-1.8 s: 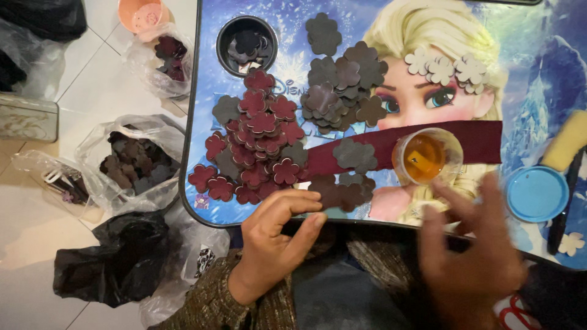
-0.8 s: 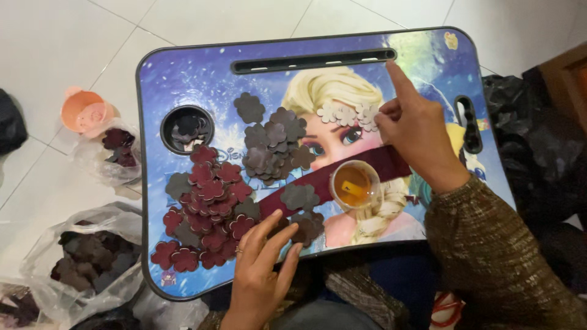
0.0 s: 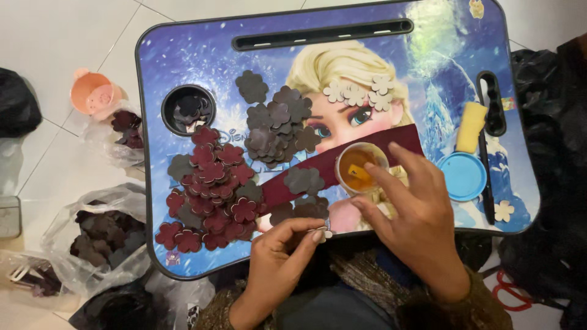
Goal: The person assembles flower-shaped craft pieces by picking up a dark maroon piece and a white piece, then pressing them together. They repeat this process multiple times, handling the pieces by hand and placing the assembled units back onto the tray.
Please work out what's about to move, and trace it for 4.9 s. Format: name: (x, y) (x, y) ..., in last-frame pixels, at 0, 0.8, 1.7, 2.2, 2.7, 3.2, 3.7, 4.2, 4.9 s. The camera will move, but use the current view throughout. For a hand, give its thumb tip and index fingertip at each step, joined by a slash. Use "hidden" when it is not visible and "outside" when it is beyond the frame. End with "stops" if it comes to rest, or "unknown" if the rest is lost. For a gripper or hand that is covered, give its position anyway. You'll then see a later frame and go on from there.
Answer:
small maroon flower with white back: (325, 233) (320, 222) (334, 234) (337, 241) (336, 241) (335, 267) (337, 251) (334, 251) (351, 256)
dark brown flower cutout: (310, 213) (310, 213) (310, 213) (310, 213) (310, 213) (310, 213) (311, 212) (304, 216) (333, 255)
left hand: (316, 235)/(321, 224) (309, 225)/(312, 203) (322, 240)/(321, 209) (324, 244)/(329, 214) (322, 241)/(324, 211) (322, 264)/(326, 224) (300, 225)/(290, 201) (298, 241)/(302, 221) (311, 248)/(320, 230)
right hand: (359, 201)/(375, 165) (358, 222)/(373, 186) (364, 264)/(353, 247) (355, 254)/(340, 240) (356, 258)/(339, 245) (345, 264)/(358, 237) (352, 256)/(370, 227) (349, 259)/(362, 227) (367, 257)/(382, 209)

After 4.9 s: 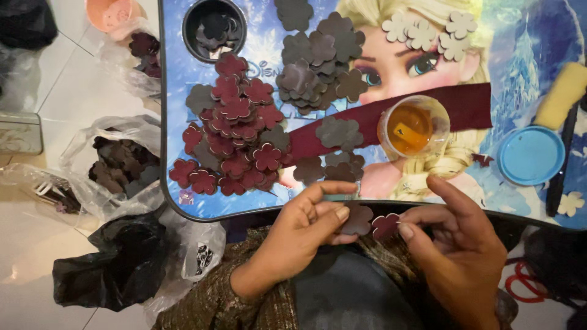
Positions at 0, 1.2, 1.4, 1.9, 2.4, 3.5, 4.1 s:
small maroon flower with white back: (386, 226) (358, 222) (357, 221) (357, 220) (364, 224) (374, 223) (374, 224)
dark brown flower cutout: (357, 220) (355, 224) (355, 223) (356, 220) (363, 222) (374, 222) (374, 222)
left hand: (341, 210)/(353, 192) (333, 201)/(357, 191) (335, 205)/(354, 189) (350, 222)/(350, 176) (360, 227)/(353, 172) (359, 227)/(346, 173) (361, 227)/(347, 172)
right hand: (406, 230)/(435, 179) (372, 221)/(401, 167) (370, 220)/(401, 167) (383, 221)/(413, 167) (378, 230)/(401, 174) (388, 224)/(410, 175) (387, 227)/(412, 173)

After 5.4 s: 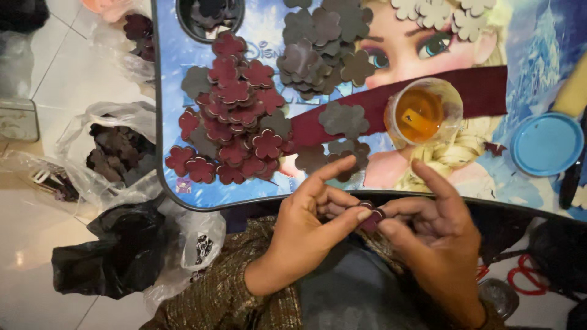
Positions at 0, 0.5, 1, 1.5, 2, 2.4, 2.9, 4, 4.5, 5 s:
small maroon flower with white back: (371, 217) (280, 182) hidden hidden hidden hidden hidden hidden hidden hidden
dark brown flower cutout: (370, 215) (280, 182) hidden hidden hidden hidden hidden hidden hidden hidden
dark brown flower cutout: hidden hidden hidden hidden hidden (295, 58) (349, 131) (354, 165) (341, 175) (328, 197)
left hand: (360, 214)/(348, 162) (279, 197)/(259, 146) (188, 56)/outside (363, 73)/(365, 49) (279, 31)/(276, 12) (298, 73)/(298, 37) (335, 148)/(339, 111) (344, 169)/(349, 145) (332, 189)/(339, 166) (302, 219)/(323, 227)
right hand: (391, 225)/(420, 168) (356, 220)/(391, 159) (391, 196)/(449, 149) (433, 194)/(495, 152) (433, 188)/(489, 144) (424, 184)/(484, 143) (418, 186)/(478, 145) (355, 179)/(405, 126) (355, 179)/(414, 120) (368, 191)/(426, 133)

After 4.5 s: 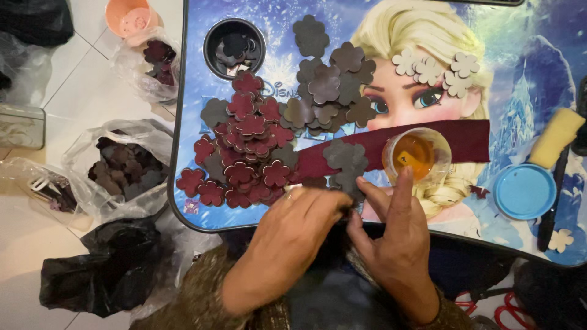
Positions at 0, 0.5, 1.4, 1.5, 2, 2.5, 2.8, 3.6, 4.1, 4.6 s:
small maroon flower with white back: (456, 84) (456, 84) (456, 84) (456, 84) (456, 84) (456, 84) (459, 76) (361, 221) (362, 225) (358, 224)
dark brown flower cutout: (343, 209) (330, 229) (348, 256) (349, 254) (372, 195) stops
left hand: (335, 222)/(343, 202) (307, 248)/(326, 257) (319, 267)/(329, 272) (323, 269)/(329, 265) (312, 203)/(323, 183) (325, 199)/(338, 182) (327, 199)/(335, 183) (353, 223)/(361, 195) (352, 225)/(356, 188) (349, 223)/(351, 187)
right hand: (355, 213)/(410, 168) (366, 226)/(419, 179) (373, 252)/(425, 189) (377, 251)/(441, 193) (402, 205)/(471, 179) (490, 97)/(586, 5) (466, 84)/outside (394, 252)/(401, 225) (382, 243)/(374, 223) (387, 234)/(377, 219)

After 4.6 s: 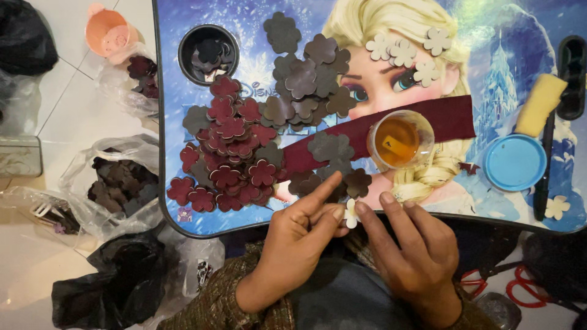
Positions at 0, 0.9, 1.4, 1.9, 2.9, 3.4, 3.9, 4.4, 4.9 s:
small maroon flower with white back: (351, 214) (376, 224) (396, 224) (385, 230) (351, 232) (353, 232) (352, 231) (353, 233) (360, 234)
dark brown flower cutout: (358, 183) (358, 183) (349, 190) (344, 218) (348, 232) (350, 230) (351, 230) (352, 231) (359, 232)
left hand: (337, 213)/(337, 177) (349, 200)/(345, 177) (348, 191)/(348, 180) (320, 200)/(348, 204) (326, 210)/(357, 219) (343, 229)/(358, 218) (348, 233)/(352, 197) (351, 238)/(350, 195) (347, 238)/(344, 191)
right hand: (374, 219)/(361, 206) (391, 229)/(443, 204) (414, 229)/(460, 183) (400, 230)/(434, 173) (362, 229)/(396, 166) (363, 226)/(397, 167) (376, 232)/(410, 173) (367, 236)/(396, 178) (373, 233)/(401, 176)

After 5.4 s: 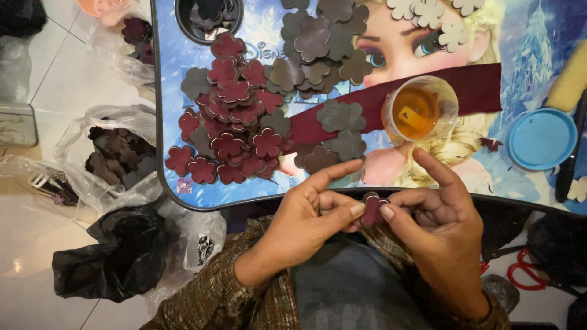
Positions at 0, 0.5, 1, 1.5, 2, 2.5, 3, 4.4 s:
small maroon flower with white back: (371, 211) (372, 210) (375, 224) (235, 176) (206, 171) stops
dark brown flower cutout: (371, 208) (371, 209) (375, 224) (235, 176) (206, 171) stops
left hand: (356, 208)/(359, 165) (363, 215)/(355, 159) (354, 247)/(357, 178) (220, 191)/(192, 154) (204, 180)/(167, 151) (392, 178)/(389, 120) (430, 141)/(422, 34) (434, 137)/(420, 40)
right hand: (389, 210)/(418, 153) (390, 210)/(420, 153) (386, 225)/(405, 154) (442, 175)/(443, 145) (463, 164)/(463, 142) (469, 148)/(471, 120) (466, 145)/(467, 109) (484, 145)/(479, 118)

